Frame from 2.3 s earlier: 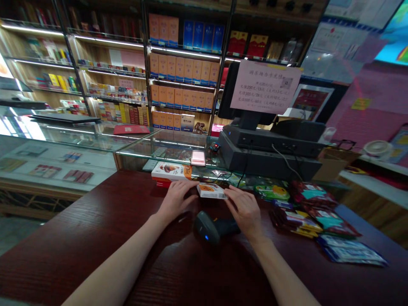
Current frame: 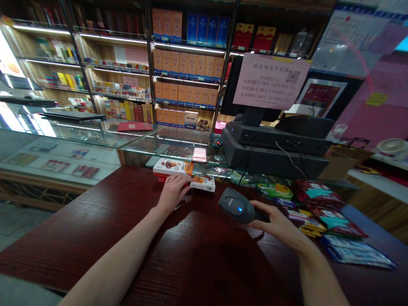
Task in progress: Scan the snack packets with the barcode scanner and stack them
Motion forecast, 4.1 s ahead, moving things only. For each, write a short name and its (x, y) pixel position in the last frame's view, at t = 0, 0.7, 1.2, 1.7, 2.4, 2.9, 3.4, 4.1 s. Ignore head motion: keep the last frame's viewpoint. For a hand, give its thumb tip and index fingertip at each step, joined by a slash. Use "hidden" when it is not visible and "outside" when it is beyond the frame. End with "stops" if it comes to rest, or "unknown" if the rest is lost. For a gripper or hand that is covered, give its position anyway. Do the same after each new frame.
white and orange Dove chocolate box: (201, 183) (201, 182) (201, 181) (205, 183) (214, 187) (213, 181) (201, 171) (174, 169)
black barcode scanner: (241, 209) (225, 220) (210, 224) stops
left hand: (190, 187)/(193, 181) (191, 187)/(192, 181) (190, 186)/(192, 180) (190, 186)/(192, 180) (191, 184)/(195, 174) (196, 188)/(191, 169) (186, 180)/(178, 160) (158, 166)/(157, 161)
right hand: (247, 222)/(239, 207) (235, 234)/(225, 214) (220, 236)/(214, 216) (234, 199)/(231, 191) (239, 193)/(235, 189) (237, 192)/(237, 183) (220, 192)/(225, 175) (189, 185)/(189, 173)

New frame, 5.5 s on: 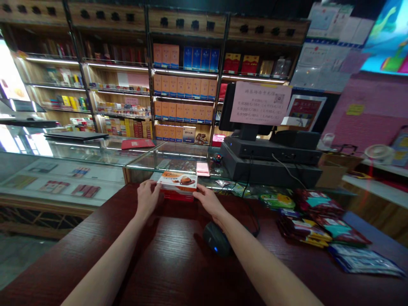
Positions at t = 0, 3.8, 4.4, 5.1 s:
white and orange Dove chocolate box: (178, 181) (157, 178) stops
stack of white, red and blue snack boxes: (177, 194) (153, 191) stops
left hand: (159, 184)/(158, 185) (132, 180)/(130, 178) (138, 181)/(141, 184) (133, 182)/(137, 184)
right hand: (193, 193)/(187, 184) (167, 192)/(168, 181) (168, 192)/(166, 185) (170, 193)/(168, 186)

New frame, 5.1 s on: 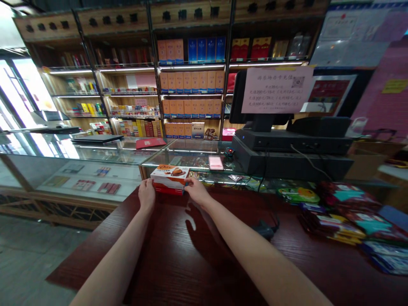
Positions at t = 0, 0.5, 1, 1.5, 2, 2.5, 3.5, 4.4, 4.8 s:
yellow and brown snack packet: (333, 224) (333, 224) (333, 224) (333, 224) (333, 224) (333, 224) (332, 222) (357, 224) (370, 227)
bunch of yellow and brown snack packets: (333, 235) (333, 235) (333, 235) (333, 235) (333, 235) (333, 234) (331, 232) (343, 234) (345, 235)
dark red and teal snack bag: (379, 226) (379, 226) (379, 226) (379, 226) (379, 226) (379, 226) (379, 226) (366, 221) (359, 221)
left hand: (150, 179)/(153, 180) (173, 173)/(175, 174) (199, 176)/(199, 178) (221, 186)/(219, 187) (253, 200)/(251, 198) (283, 209)/(284, 202) (331, 242)/(320, 205) (342, 237)/(317, 203) (338, 243)/(334, 209)
right hand: (185, 189)/(183, 182) (206, 192)/(201, 186) (232, 198)/(227, 191) (255, 203)/(249, 196) (288, 204)/(280, 197) (323, 211)/(312, 204) (349, 220)/(334, 211) (402, 225)/(387, 216) (378, 219)/(380, 215)

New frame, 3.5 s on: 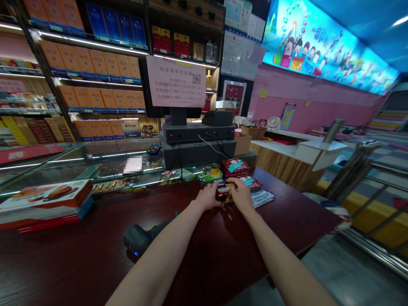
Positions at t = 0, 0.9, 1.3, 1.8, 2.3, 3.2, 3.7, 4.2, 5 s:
yellow and brown snack packet: (223, 192) (231, 189) (235, 189) (229, 191) (211, 193) (214, 180) stops
bunch of yellow and brown snack packets: (226, 199) (230, 198) (230, 198) (225, 200) (209, 201) (203, 211) stops
dark red and teal snack bag: (250, 183) (245, 182) (243, 183) (237, 185) (224, 187) (226, 193) stops
dark red and teal snack bag: (235, 167) (235, 167) (235, 167) (235, 167) (235, 167) (235, 167) (235, 167) (228, 169) (211, 171)
left hand: (224, 207)/(219, 181) (228, 201)/(218, 180) (228, 206)/(225, 181) (220, 205)/(220, 186) (201, 207)/(204, 188) (229, 183)/(224, 169) (239, 179)/(231, 167) (231, 182)/(224, 171) (212, 188)/(205, 174)
right hand: (231, 187)/(225, 183) (255, 179)/(251, 175) (248, 178)/(251, 175) (243, 181)/(246, 177) (230, 184)/(233, 179) (247, 167)/(250, 167) (242, 164)/(241, 166) (234, 167)/(233, 168) (217, 170)/(216, 172)

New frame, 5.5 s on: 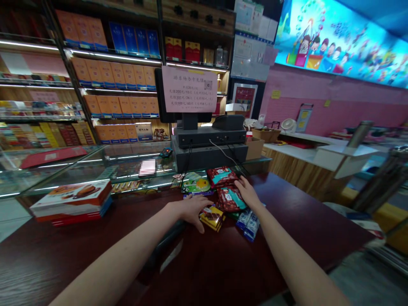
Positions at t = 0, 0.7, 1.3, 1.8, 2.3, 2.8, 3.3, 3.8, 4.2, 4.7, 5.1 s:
yellow and brown snack packet: (211, 214) (206, 218) (186, 204) (128, 207) (108, 211) (108, 208) (113, 204) (112, 206) (119, 205) (120, 208) (115, 211)
left hand: (206, 236)/(215, 205) (204, 228)/(211, 205) (188, 214)/(191, 192) (150, 213)/(150, 191) (139, 217)/(135, 190) (131, 220)/(121, 191) (122, 209)/(123, 191) (124, 209)/(127, 193) (135, 213)/(132, 192) (135, 215)/(133, 193) (133, 213)/(134, 194)
right hand: (235, 181)/(239, 175) (234, 192)/(235, 183) (212, 187)/(213, 175) (160, 214)/(160, 184) (153, 218)/(147, 193) (156, 216)/(155, 192) (158, 200)/(159, 196) (159, 193)/(158, 203) (162, 190)/(161, 203) (161, 193)/(161, 206) (159, 195)/(159, 208)

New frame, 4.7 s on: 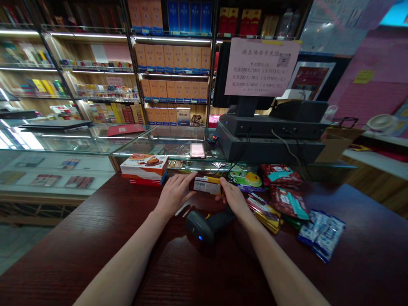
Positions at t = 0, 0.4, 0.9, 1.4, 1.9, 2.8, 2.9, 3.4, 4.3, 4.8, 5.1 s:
black barcode scanner: (205, 225) (205, 225) (206, 226) (204, 225) (203, 200) (202, 201) (202, 202) (198, 218) stops
yellow and brown snack packet: (207, 184) (204, 185) (190, 177) (184, 173) (182, 172) (181, 172) (181, 172) (182, 172) (202, 185) (204, 185) (207, 180)
left hand: (194, 191)/(196, 172) (192, 190)/(196, 172) (179, 183)/(180, 167) (173, 181)/(172, 164) (171, 180)/(170, 164) (171, 180)/(169, 165) (171, 180)/(169, 165) (171, 180)/(169, 164) (187, 186)/(191, 171) (189, 185)/(194, 172) (188, 187)/(195, 171)
right hand: (221, 178)/(216, 190) (219, 179)/(214, 191) (219, 224)/(211, 206) (215, 231)/(202, 218) (210, 212)/(206, 197) (211, 212)/(205, 198) (209, 213)/(204, 198) (208, 226)/(199, 210) (220, 184)/(215, 186) (219, 183)/(218, 186) (220, 181)/(221, 183)

